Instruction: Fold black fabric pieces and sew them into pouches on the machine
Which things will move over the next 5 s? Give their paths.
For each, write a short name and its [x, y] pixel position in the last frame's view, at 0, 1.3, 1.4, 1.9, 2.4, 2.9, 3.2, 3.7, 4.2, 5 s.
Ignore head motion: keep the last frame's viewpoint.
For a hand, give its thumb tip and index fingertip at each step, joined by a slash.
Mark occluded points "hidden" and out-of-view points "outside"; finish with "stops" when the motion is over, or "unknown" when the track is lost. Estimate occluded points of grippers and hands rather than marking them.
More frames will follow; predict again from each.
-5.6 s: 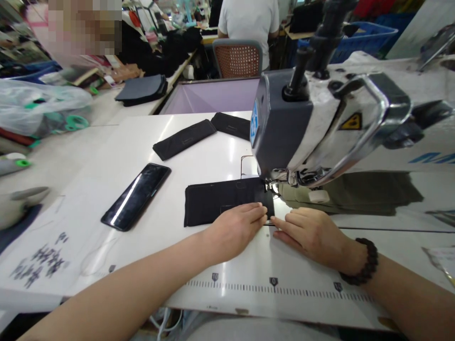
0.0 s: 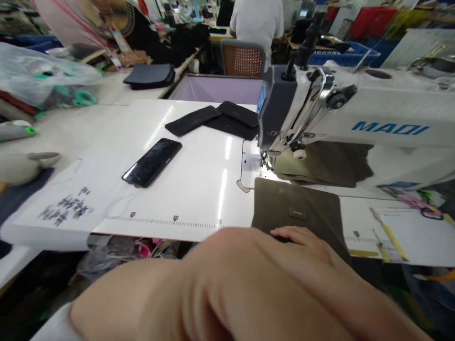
black fabric piece with olive reverse side: [297, 220] [246, 200] [243, 199] [243, 200] stops
left hand: outside/[297, 334] [203, 205]/[200, 176] [203, 204]/[205, 178] [199, 210]/[211, 196] [200, 208]/[209, 199] [200, 210]/[205, 197] [200, 210]/[205, 197] [201, 209]/[206, 197] [199, 209]/[204, 197] [197, 209]/[203, 197]
right hand: [290, 255]/[274, 257] [276, 206]/[278, 184] [273, 208]/[268, 193] [271, 209]/[263, 199] [268, 207]/[260, 199] [266, 207]/[262, 194] [267, 208]/[263, 195] [267, 210]/[263, 194] [266, 208]/[262, 195] [271, 214]/[266, 192]

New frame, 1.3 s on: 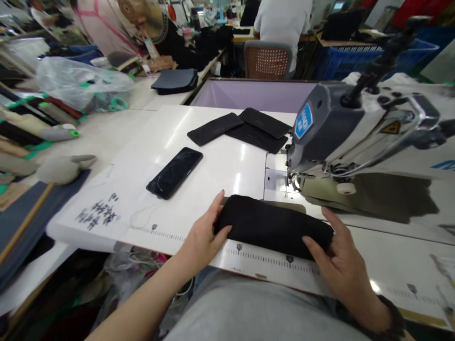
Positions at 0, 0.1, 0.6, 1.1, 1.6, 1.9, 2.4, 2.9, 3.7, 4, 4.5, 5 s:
black fabric piece with olive reverse side: [274, 227] [270, 226] [270, 227] [265, 227] [266, 228] [267, 228] [267, 228] [266, 228] [268, 228] [268, 227] [267, 226] [259, 225]
left hand: [226, 226]/[224, 195] [226, 225]/[230, 198] [222, 231]/[235, 217] [222, 229]/[231, 219] [222, 230]/[227, 216] stops
right hand: [309, 240]/[312, 212] [306, 241]/[300, 221] [303, 242]/[293, 227] [298, 238]/[288, 226] [296, 237]/[289, 219] [297, 238]/[290, 219] [296, 240]/[290, 218] [296, 238]/[289, 218] [299, 243]/[294, 216] [298, 242]/[293, 215] [296, 239]/[289, 217] [295, 230]/[286, 217]

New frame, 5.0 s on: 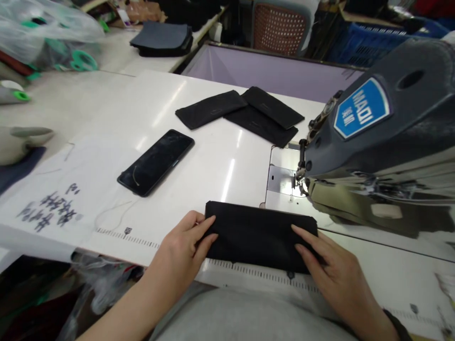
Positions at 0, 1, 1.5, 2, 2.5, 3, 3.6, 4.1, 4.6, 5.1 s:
black fabric piece with olive reverse side: [260, 237] [263, 236] [255, 232] [252, 232] [264, 199] [283, 178] [283, 173] stops
left hand: [213, 231]/[220, 219] [222, 227]/[230, 220] [266, 243]/[255, 219] [234, 233]/[224, 194] [267, 209]/[264, 180] [292, 201]/[292, 180] [292, 197]/[291, 178] [292, 196]/[292, 178] [292, 196]/[293, 177] [292, 209]/[288, 206]
right hand: [302, 245]/[291, 227] [301, 236]/[293, 222] [276, 250]/[266, 227] [270, 255]/[262, 226] [287, 241]/[285, 218] [307, 221]/[298, 208] [303, 216]/[297, 202] [304, 215]/[297, 202] [304, 215]/[296, 201] [306, 225]/[297, 213]

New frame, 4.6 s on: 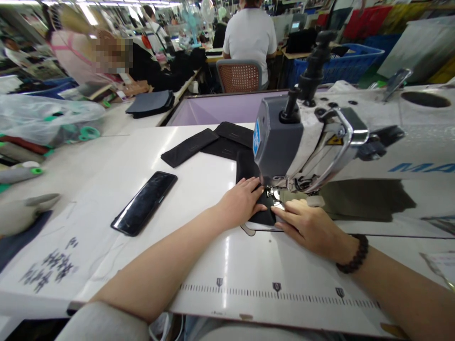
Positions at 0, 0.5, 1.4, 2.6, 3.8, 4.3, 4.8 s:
black fabric piece with olive reverse side: [255, 188] [254, 187] [251, 172] [232, 219] [230, 190] [229, 187] [226, 219]
left hand: [267, 207]/[266, 189] [268, 219]/[266, 217] [265, 202]/[266, 201] [266, 239]/[270, 232] [263, 208]/[268, 203] [261, 205]/[267, 200] [251, 248]/[262, 233]
right hand: [279, 223]/[273, 211] [280, 231]/[274, 222] [276, 216]/[273, 206] [281, 239]/[277, 230] [275, 221]/[272, 209] [275, 221]/[272, 209] [284, 221]/[287, 226]

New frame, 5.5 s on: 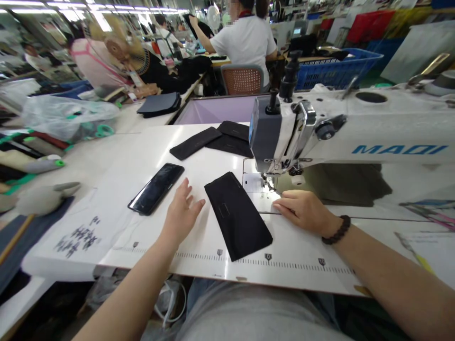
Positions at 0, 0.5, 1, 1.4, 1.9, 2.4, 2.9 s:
black fabric piece with olive reverse side: [237, 215] [250, 192] [251, 180] [252, 180] [251, 178] [250, 178] [248, 171]
left hand: [204, 196]/[198, 175] [258, 215]/[259, 196] [261, 198]/[261, 182] [259, 196]/[260, 181] [259, 194]/[261, 179] [261, 202]/[260, 204] [259, 194]/[261, 195]
right hand: [276, 206]/[277, 211] [273, 214]/[268, 208] [270, 208]/[266, 200] [269, 207]/[264, 198] [268, 206]/[264, 196] [270, 210]/[267, 204] [268, 201]/[266, 193]

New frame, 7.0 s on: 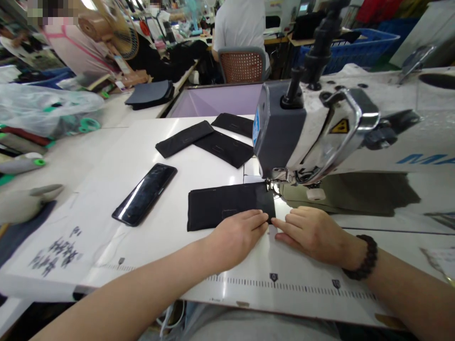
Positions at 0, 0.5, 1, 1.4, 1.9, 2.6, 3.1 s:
black fabric piece with olive reverse side: [230, 206] [232, 192] [232, 180] [231, 177] [228, 176] [223, 162] [223, 156]
left hand: [263, 234]/[269, 226] [260, 216]/[269, 211] [260, 201]/[265, 198] [261, 197]/[266, 194] [262, 196]/[265, 194] [246, 186]/[247, 180] [255, 252]/[264, 242]
right hand: [277, 235]/[273, 224] [276, 222]/[274, 211] [275, 216]/[272, 203] [275, 215]/[271, 202] [275, 216]/[272, 201] [277, 220]/[269, 206] [349, 204]/[345, 201]

